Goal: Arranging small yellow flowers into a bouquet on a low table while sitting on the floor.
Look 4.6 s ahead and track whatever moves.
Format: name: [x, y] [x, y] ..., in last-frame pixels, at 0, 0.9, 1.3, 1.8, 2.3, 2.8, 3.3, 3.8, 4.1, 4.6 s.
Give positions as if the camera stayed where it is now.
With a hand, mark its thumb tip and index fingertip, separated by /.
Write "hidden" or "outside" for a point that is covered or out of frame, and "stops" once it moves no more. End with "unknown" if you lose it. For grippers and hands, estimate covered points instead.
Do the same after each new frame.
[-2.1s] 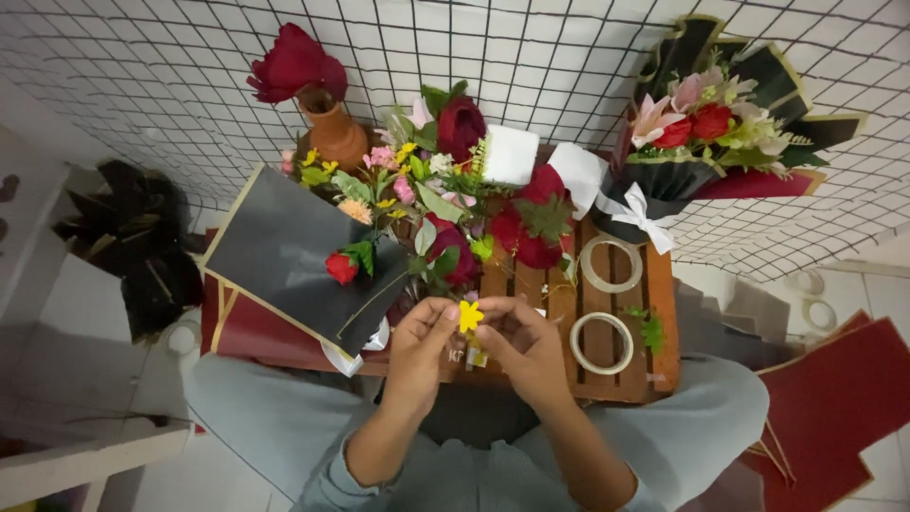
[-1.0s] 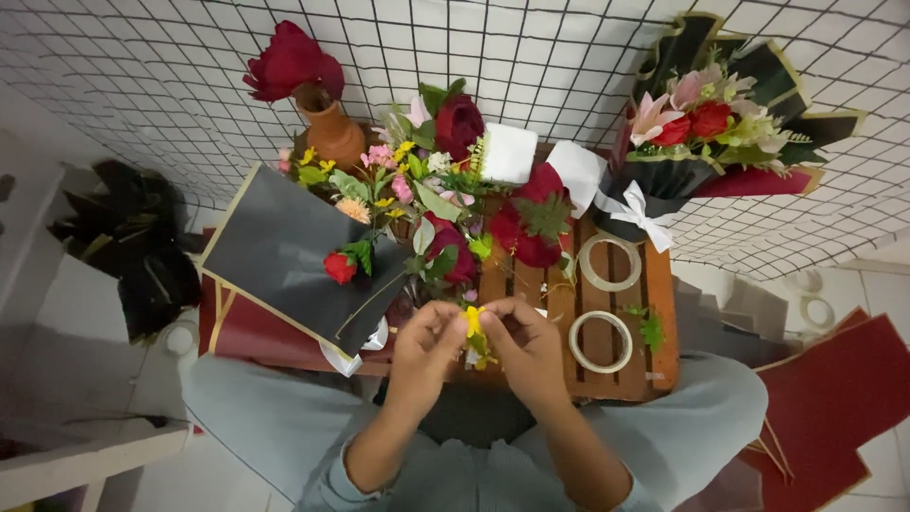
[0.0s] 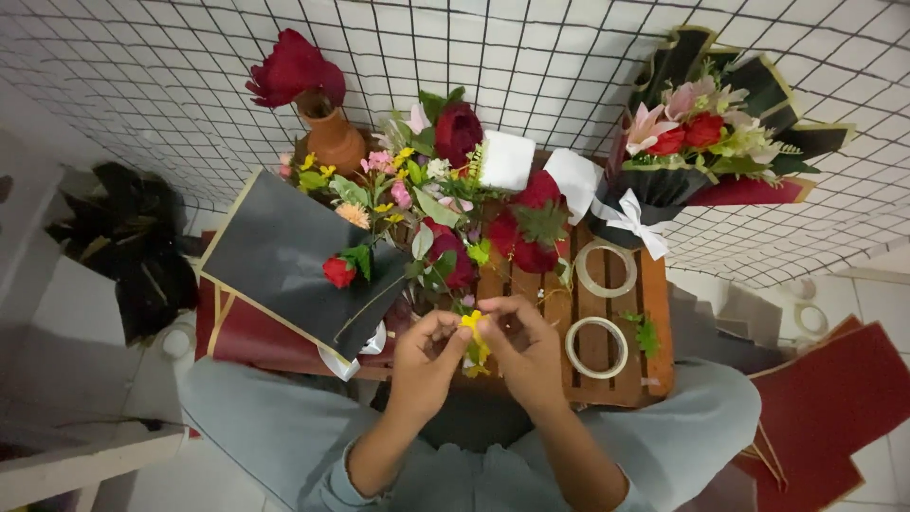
right hand: [482, 330]/[480, 308] [500, 317]/[498, 300] [491, 324]/[495, 299] [487, 319]/[483, 318] [482, 324]/[481, 307] [474, 323]/[474, 309] [476, 326]/[476, 302] [477, 329]/[476, 299] [490, 320]/[485, 302] [486, 316]/[479, 309]

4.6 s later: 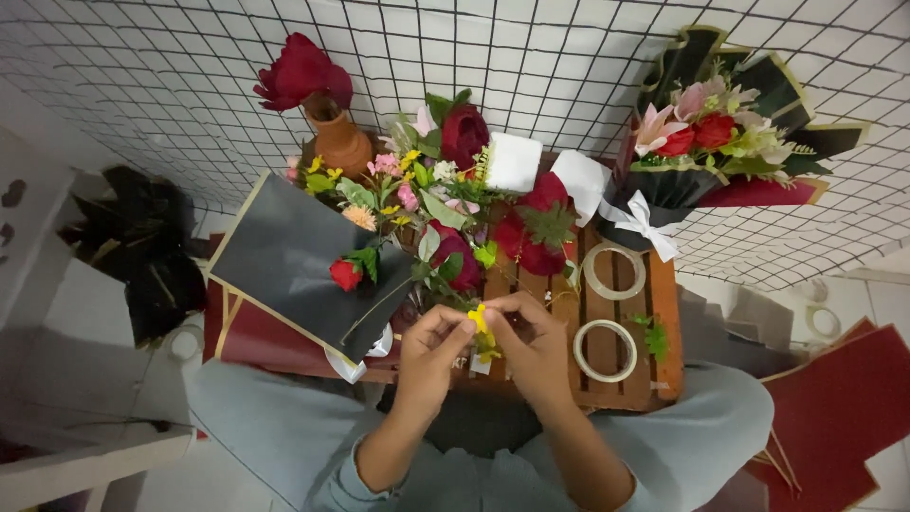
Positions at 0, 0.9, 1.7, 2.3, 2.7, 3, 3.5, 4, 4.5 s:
right hand: [491, 319]/[484, 311] [485, 325]/[481, 305] [489, 320]/[497, 292] [488, 322]/[504, 287] [497, 318]/[508, 287] [494, 319]/[509, 287] [491, 323]/[509, 287] [494, 322]/[512, 285] [504, 313]/[521, 283]

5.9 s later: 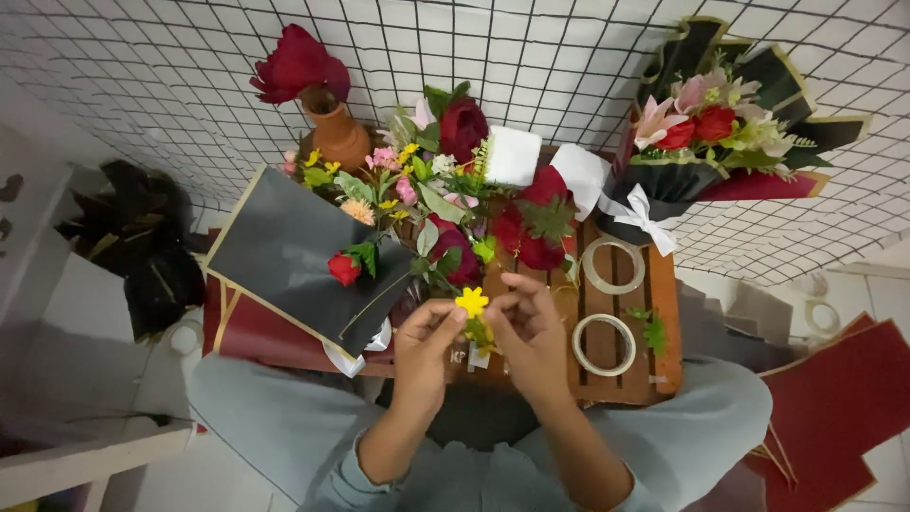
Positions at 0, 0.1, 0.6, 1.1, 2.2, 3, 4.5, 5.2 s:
left hand: [459, 313]/[464, 310] [457, 310]/[460, 309] [460, 313]/[462, 311] [461, 314]/[465, 312] [461, 323]/[467, 317] [457, 311]/[464, 307] [451, 309]/[468, 267] [469, 313]/[474, 307]
right hand: [489, 314]/[505, 279] [496, 309]/[511, 277] [491, 309]/[505, 276] [489, 312]/[503, 277] [471, 321]/[485, 282] [495, 301]/[495, 297] [504, 303]/[493, 303] [502, 298]/[499, 302]

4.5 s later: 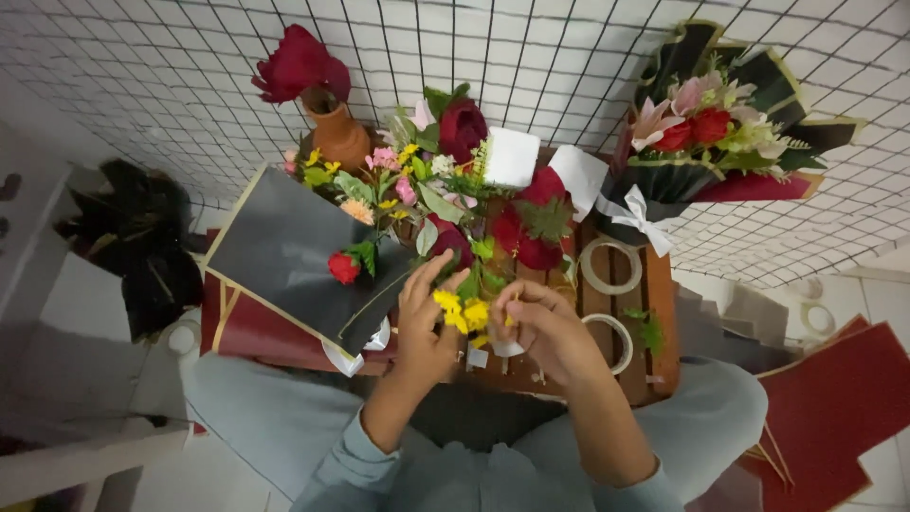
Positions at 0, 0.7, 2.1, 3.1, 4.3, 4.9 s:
left hand: [455, 309]/[472, 267] [472, 313]/[478, 308] [452, 310]/[464, 307] [456, 312]/[463, 313] [460, 307]/[461, 310] [457, 307]/[462, 305]
right hand: [508, 303]/[497, 304] [505, 299]/[502, 302] [526, 281]/[506, 292] [524, 291]/[507, 290] [516, 305]/[504, 294] [534, 285]/[506, 293]

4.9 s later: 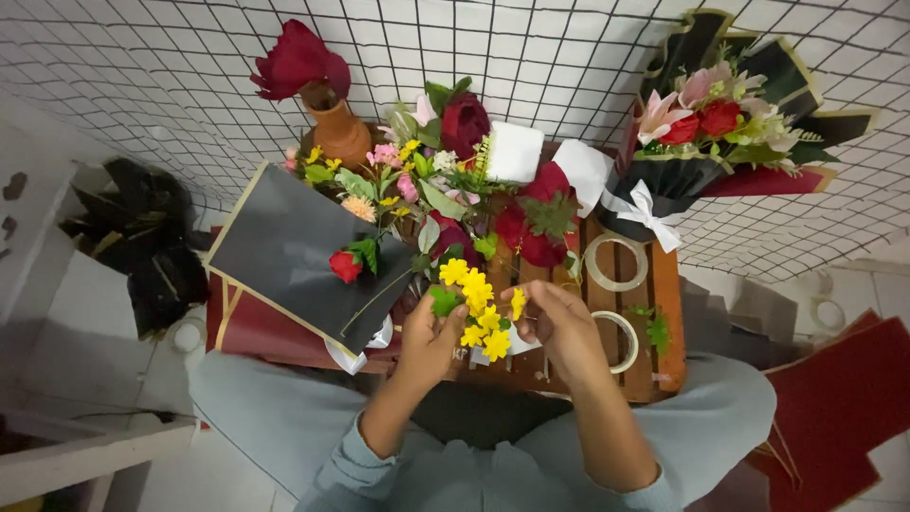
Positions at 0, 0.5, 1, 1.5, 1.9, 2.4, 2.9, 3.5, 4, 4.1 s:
sprig of small yellow flowers: [476, 306] [487, 318] [491, 320] [476, 321] [480, 332] [479, 327] stops
left hand: [460, 305]/[465, 303] [473, 313]/[479, 314] [477, 321]/[482, 315] [462, 323]/[469, 307] [466, 319]/[478, 309] stops
right hand: [539, 283]/[509, 291] [499, 313]/[498, 291] [512, 299]/[503, 298] [512, 299]/[501, 284] [499, 318]/[492, 302] [492, 323]/[490, 305] [502, 300]/[505, 312] [503, 326]/[501, 295] [514, 298]/[500, 300] [517, 295]/[501, 300]

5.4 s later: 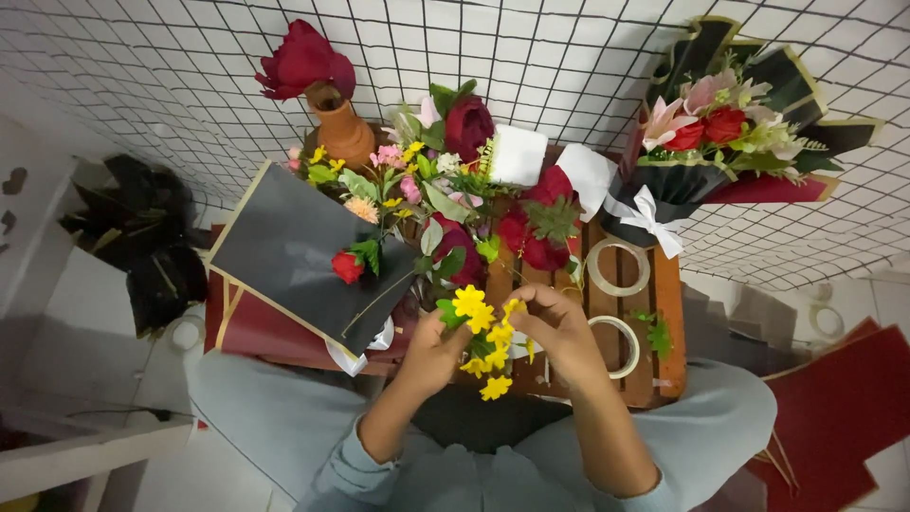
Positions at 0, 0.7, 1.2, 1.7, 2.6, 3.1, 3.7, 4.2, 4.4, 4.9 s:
left hand: [468, 330]/[480, 319] [470, 324]/[486, 308] [469, 322]/[481, 305] [470, 323]/[482, 306] [466, 322]/[478, 306] [470, 315]/[478, 302] [477, 322]/[488, 305] [476, 322]/[488, 304] [477, 320]/[489, 304] [470, 315]/[463, 291]
right hand: [508, 315]/[507, 307] [540, 280]/[513, 304] [505, 320]/[503, 300] [496, 322]/[497, 301] [495, 325]/[503, 308] [502, 304]/[499, 298] [507, 308]/[512, 309] [514, 302]/[511, 313] [498, 310]/[503, 313] [514, 295]/[515, 307]

